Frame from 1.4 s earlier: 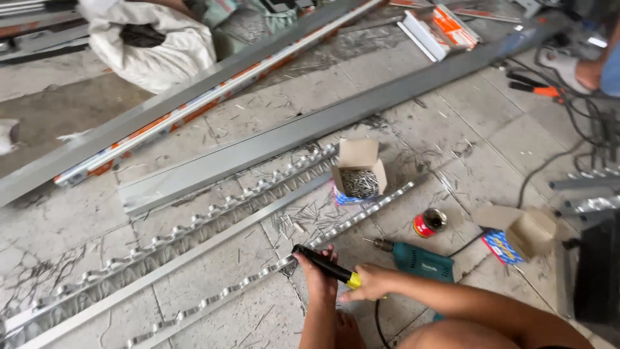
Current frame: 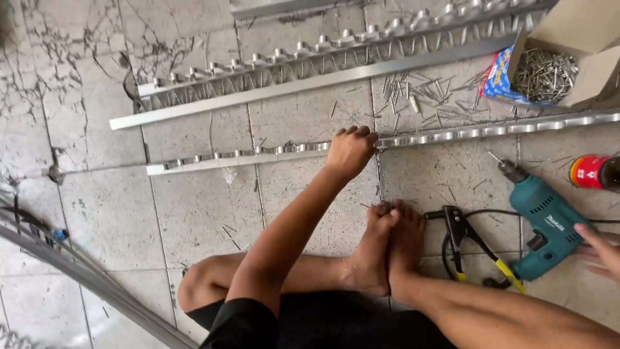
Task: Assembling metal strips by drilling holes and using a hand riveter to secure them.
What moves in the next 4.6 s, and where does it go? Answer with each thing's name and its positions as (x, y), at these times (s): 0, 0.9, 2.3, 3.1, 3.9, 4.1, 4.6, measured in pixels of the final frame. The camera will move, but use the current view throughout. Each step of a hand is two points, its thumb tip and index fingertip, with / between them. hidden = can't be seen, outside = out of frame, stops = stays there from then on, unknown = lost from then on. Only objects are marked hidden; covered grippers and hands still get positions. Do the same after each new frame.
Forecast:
teal electric drill: (544, 218) (487, 188) (409, 138) (412, 145) (387, 143) (381, 153) (373, 162)
narrow aluminium bar with wavy strip: (383, 143) (379, 157) stops
right hand: (602, 277)/(592, 263) (576, 207)/(582, 155) (451, 153)/(432, 116) (466, 161)/(448, 122) (442, 154)/(424, 118) (442, 158)/(426, 130) (437, 166)/(423, 135)

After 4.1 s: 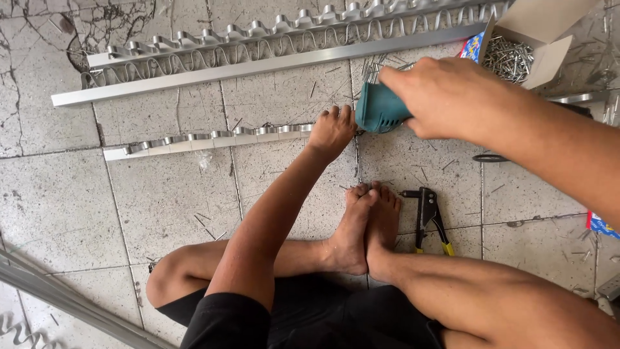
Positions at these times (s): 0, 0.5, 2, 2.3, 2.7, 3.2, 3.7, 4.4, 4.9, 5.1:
black hand riveter with yellow grips: (429, 217) (429, 217) (429, 217) (429, 217) (429, 217) (429, 211) (460, 161) (427, 149) (406, 153) (408, 151)
teal electric drill: (382, 107) (381, 113) (453, 116) (519, 188) (509, 209) stops
narrow aluminium bar with wavy strip: (355, 124) (352, 124) (361, 126) (364, 117) (354, 111) stops
left hand: (341, 129)/(345, 113) (344, 127)/(343, 115) (347, 126)/(343, 117) (364, 113)/(365, 99) (438, 154)/(436, 131) (408, 199)/(406, 190) (471, 174)/(451, 170) (430, 153)/(417, 143) (408, 166)/(393, 159) (402, 170)/(389, 162)
right hand: (425, 118)/(409, 89) (420, 126)/(407, 94) (495, 144)/(470, 85) (520, 213)/(520, 195) (497, 220)/(497, 223) (418, 222)/(439, 208) (472, 177)/(471, 163) (485, 60)/(483, 54) (466, 110)/(459, 116) (470, 109)/(460, 116)

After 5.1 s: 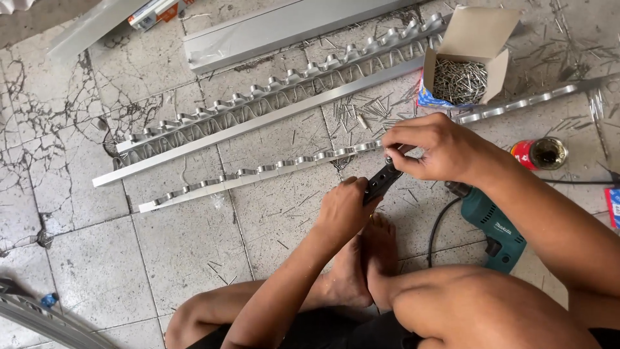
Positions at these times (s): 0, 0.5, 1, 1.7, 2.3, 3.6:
black hand riveter with yellow grips: (379, 184) (379, 155) (385, 177) (376, 175) (382, 165) (401, 180)
small silver rivet: (387, 158) (338, 125) hidden hidden hidden hidden
left hand: (376, 202)/(364, 197) (372, 152)/(379, 155) (345, 177)/(334, 162) (347, 181)/(339, 155) (349, 185)/(342, 155) (369, 137)/(393, 154)
right hand: (392, 147)/(386, 154) (387, 223)/(367, 201) (398, 193)/(395, 194) (392, 192)/(394, 201) (398, 168)/(411, 180) (432, 214)/(444, 207)

